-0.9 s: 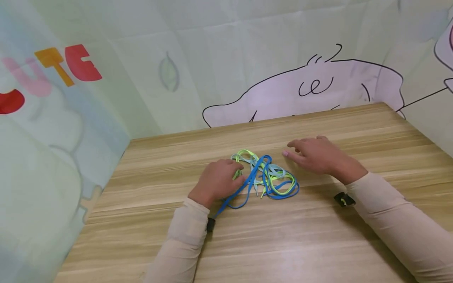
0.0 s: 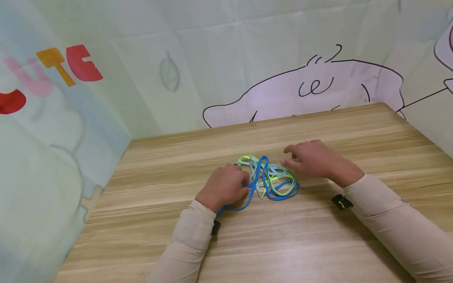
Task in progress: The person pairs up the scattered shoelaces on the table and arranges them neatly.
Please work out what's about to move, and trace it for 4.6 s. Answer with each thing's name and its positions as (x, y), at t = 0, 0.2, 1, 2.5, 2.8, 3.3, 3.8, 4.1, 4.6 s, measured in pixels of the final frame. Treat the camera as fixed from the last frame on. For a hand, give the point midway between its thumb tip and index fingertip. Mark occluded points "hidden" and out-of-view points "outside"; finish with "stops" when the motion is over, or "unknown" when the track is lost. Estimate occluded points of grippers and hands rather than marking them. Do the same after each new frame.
blue shoelace: (263, 162) (263, 162) (261, 162) (279, 165) (286, 161) (286, 150) (286, 142) (285, 138) (286, 131)
left hand: (239, 187) (239, 188) (242, 177) (235, 154) (231, 152) (222, 148) (217, 144) (214, 142) (205, 141)
right hand: (274, 157) (273, 158) (262, 164) (269, 155) (272, 152) (278, 150) (276, 145) (279, 141) (286, 134)

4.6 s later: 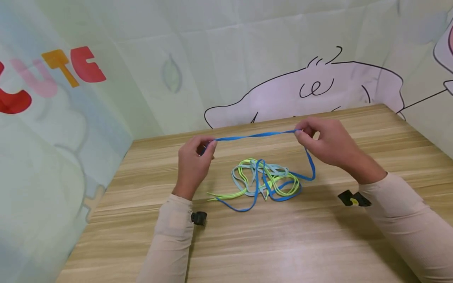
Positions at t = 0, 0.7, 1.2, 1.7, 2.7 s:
blue shoelace: (287, 132) (283, 126) (281, 122) (281, 124) (276, 118)
left hand: (208, 141) (195, 138) (194, 139) (193, 140) (190, 136)
right hand: (287, 135) (293, 125) (298, 118) (302, 113) (313, 106)

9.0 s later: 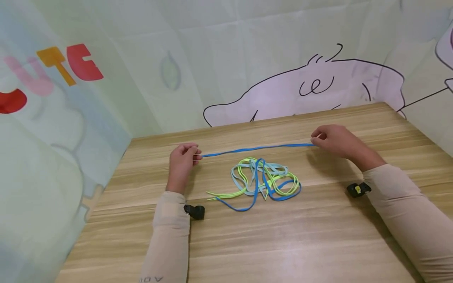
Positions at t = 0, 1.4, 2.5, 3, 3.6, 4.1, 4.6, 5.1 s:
blue shoelace: (263, 166) (263, 166) (261, 165) (267, 162) (265, 162) (268, 157) (271, 144) (271, 137)
left hand: (189, 146) (248, 190) (245, 175) (249, 162) (248, 158) (236, 147) (217, 139) (212, 138)
right hand: (302, 139) (282, 149) (279, 153) (261, 158) (256, 173) (260, 168) (270, 154) (282, 141)

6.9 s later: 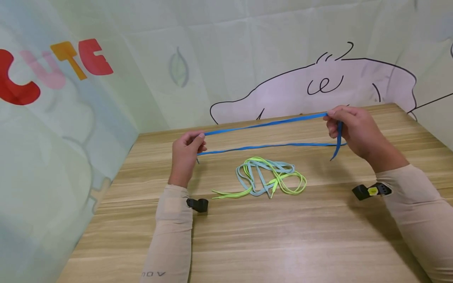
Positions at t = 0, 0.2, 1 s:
left hand: (197, 134) (195, 135) (185, 136)
right hand: (316, 117) (321, 114) (333, 109)

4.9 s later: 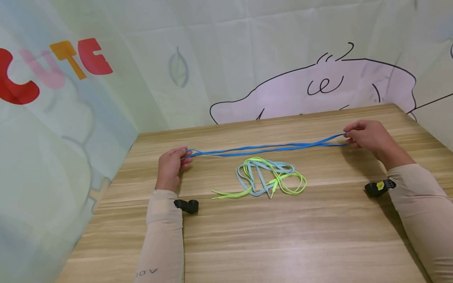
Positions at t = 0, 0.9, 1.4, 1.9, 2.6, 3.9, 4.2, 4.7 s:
bunch of neon green and pale blue shoelaces: (268, 177) (268, 177) (268, 177) (268, 177) (268, 177) (268, 177) (268, 177) (258, 184)
left hand: (179, 149) (178, 149) (176, 147) (178, 148) (183, 148) (193, 147) (205, 150) (221, 155)
right hand: (335, 133) (340, 128) (336, 131) (336, 132) (335, 132) (280, 159) (271, 176) (266, 193)

